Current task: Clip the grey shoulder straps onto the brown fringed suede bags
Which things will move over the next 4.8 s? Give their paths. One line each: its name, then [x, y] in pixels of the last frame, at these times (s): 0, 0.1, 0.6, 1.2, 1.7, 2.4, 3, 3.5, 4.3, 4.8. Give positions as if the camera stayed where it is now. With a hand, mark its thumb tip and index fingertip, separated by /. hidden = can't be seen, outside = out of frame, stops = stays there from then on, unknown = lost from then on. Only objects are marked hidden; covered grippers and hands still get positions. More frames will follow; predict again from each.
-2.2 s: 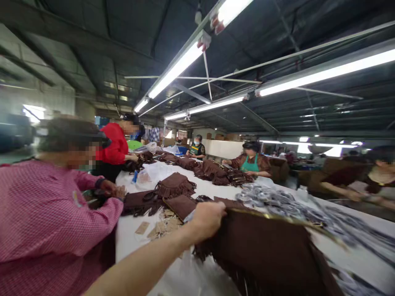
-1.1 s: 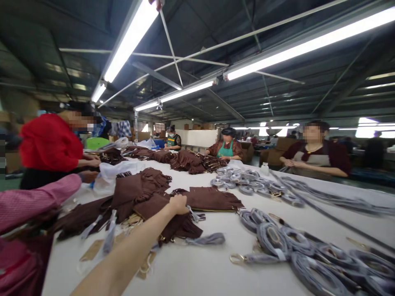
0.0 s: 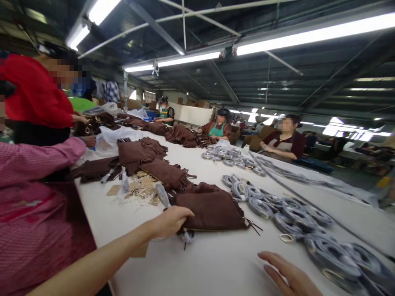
brown fringed suede bag: [210, 210] [209, 212] [209, 207] [199, 203] [200, 201] [196, 204] stops
coiled grey shoulder strap: [330, 253] [330, 253] [330, 253] [330, 253] [330, 253] [330, 253] [330, 253] [329, 203] [215, 229] [216, 241]
left hand: [184, 223]/[195, 223] [175, 224]/[190, 223] [183, 220]/[188, 219] [181, 220]/[187, 216] [206, 223]/[206, 226] [222, 248]/[232, 254] [222, 250]/[235, 256] [227, 246]/[237, 249] [220, 205]/[221, 214] [226, 210]/[223, 213]
right hand: [264, 264]/[256, 258] [257, 261]/[249, 258] [191, 225]/[192, 228] [276, 232]/[273, 233] outside [358, 275]/[354, 283] [346, 244]/[354, 253] [339, 208]/[356, 223] [234, 222]/[231, 222] [232, 218]/[234, 232]

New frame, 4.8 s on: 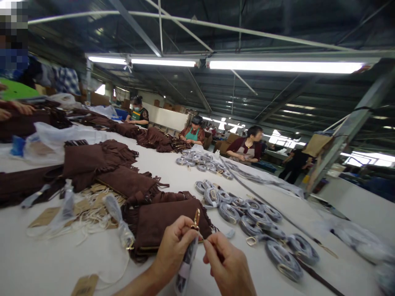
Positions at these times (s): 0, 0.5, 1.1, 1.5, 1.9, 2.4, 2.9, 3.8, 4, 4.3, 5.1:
brown fringed suede bag: [164, 222] [164, 222] [164, 222] [164, 222] [164, 222] [178, 229] [176, 226] [177, 227] [177, 228] [180, 227] [177, 229]
coiled grey shoulder strap: [186, 267] [194, 268] [191, 277] [191, 286] outside [223, 295] [214, 267] [214, 265] [213, 265] [211, 265] [202, 260]
left hand: [198, 230]/[195, 233] [200, 245]/[209, 228] [204, 245]/[213, 249] [211, 242]/[219, 247] [199, 253]/[205, 213] [161, 219]/[160, 225] [154, 221]/[161, 214] [154, 229]/[158, 227] [152, 232]/[155, 228] [154, 230]/[155, 225] [151, 229]/[158, 225]
right hand: [204, 240]/[206, 255] [205, 240]/[204, 245] [216, 237]/[209, 242] [220, 241]/[207, 246] [231, 257]/[222, 247] [192, 266]/[194, 270] [162, 244]/[164, 248] [167, 242]/[170, 247] [168, 242]/[170, 247] [165, 240]/[164, 246] [155, 236]/[153, 239]

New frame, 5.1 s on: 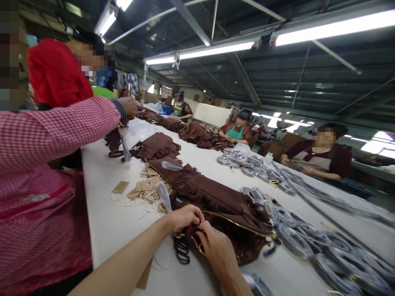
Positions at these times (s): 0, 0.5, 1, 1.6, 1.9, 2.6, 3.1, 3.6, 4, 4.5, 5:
brown fringed suede bag: [225, 235] [225, 235] [228, 235] [237, 241] stops
coiled grey shoulder strap: [259, 286] [257, 286] [257, 286] [267, 292] outside [264, 292] [256, 292] [253, 295] [252, 293] [252, 294] outside
left hand: [198, 225]/[204, 223] [197, 224]/[203, 221] [199, 224]/[205, 224] [208, 226]/[207, 233] [219, 224]/[220, 236] [229, 225]/[222, 237] [230, 229]/[220, 237] [226, 229]/[220, 236] [224, 226]/[219, 235] [225, 224]/[217, 234] [223, 222]/[218, 229]
right hand: [201, 233]/[198, 235] [205, 234]/[201, 238] [205, 232]/[204, 239] [213, 230]/[210, 238] [235, 223]/[231, 225] [240, 221]/[231, 222] [231, 224]/[225, 229] [232, 223]/[227, 221] [231, 223]/[223, 222] [231, 225]/[226, 223] [236, 225]/[232, 227]

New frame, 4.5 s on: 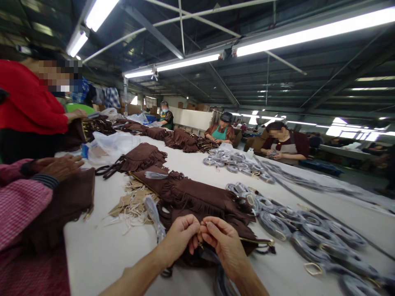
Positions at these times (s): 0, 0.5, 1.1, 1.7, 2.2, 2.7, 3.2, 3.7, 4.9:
coiled grey shoulder strap: [226, 282] [229, 284] [226, 284] [225, 285] [229, 292] [237, 293] [233, 289] [216, 248] [216, 241]
left hand: [203, 223]/[199, 234] [201, 220]/[199, 229] [198, 233]/[198, 240] [195, 236]/[197, 245] [196, 237]/[196, 245] [194, 224]/[196, 230] [184, 237]/[192, 239] [194, 228]/[197, 237] [184, 228]/[193, 228]
right hand: [208, 222]/[205, 222] [212, 222]/[211, 224] [202, 226]/[200, 230] [199, 230]/[198, 237] [204, 233]/[204, 248] [214, 230]/[212, 241] outside/[231, 284] [229, 260]/[227, 268] [253, 244]/[262, 255]

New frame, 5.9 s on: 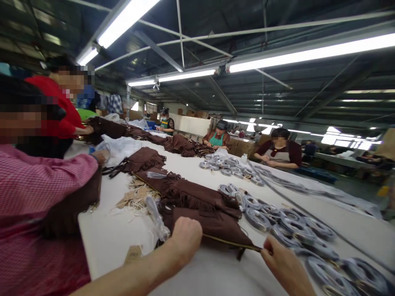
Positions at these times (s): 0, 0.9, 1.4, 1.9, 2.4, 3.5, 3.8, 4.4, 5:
brown fringed suede bag: [213, 229] [182, 152] [162, 179] stops
brown fringed suede bag: [197, 198] [197, 198] [206, 198] [210, 197] [209, 184] [212, 221] [215, 221] [213, 224] [208, 225]
left hand: [195, 231]/[198, 238] [170, 152]/[169, 152] [187, 179]/[185, 177] [190, 176]/[193, 164] [181, 187]/[185, 172] [178, 224]/[178, 226] [199, 236]/[200, 229] [202, 208]/[199, 215] [200, 206]/[197, 211]

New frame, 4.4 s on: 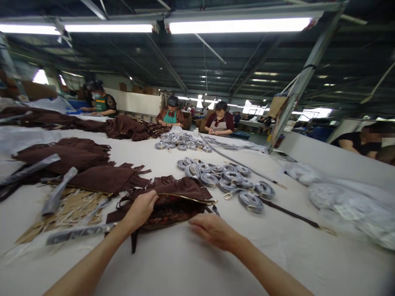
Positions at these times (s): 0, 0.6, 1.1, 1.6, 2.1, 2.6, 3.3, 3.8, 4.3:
brown fringed suede bag: [173, 204] [170, 205] [170, 204] [174, 201] [163, 206] stops
coiled grey shoulder strap: [251, 201] [251, 201] [251, 201] [251, 201] [251, 201] [250, 199] [244, 185] [185, 209] [172, 221]
left hand: [158, 195]/[156, 202] [156, 193]/[154, 199] [155, 194]/[155, 201] [171, 206]/[176, 202] [217, 213]/[215, 222] [244, 235]/[247, 236] [206, 221]/[208, 222] [165, 192]/[172, 183] [164, 193]/[168, 206]
right hand: [197, 226]/[192, 224] [252, 222]/[250, 229] [195, 234]/[196, 237] [208, 210]/[204, 213] [238, 203]/[240, 205] [257, 196]/[258, 201] [249, 195]/[245, 201] unknown

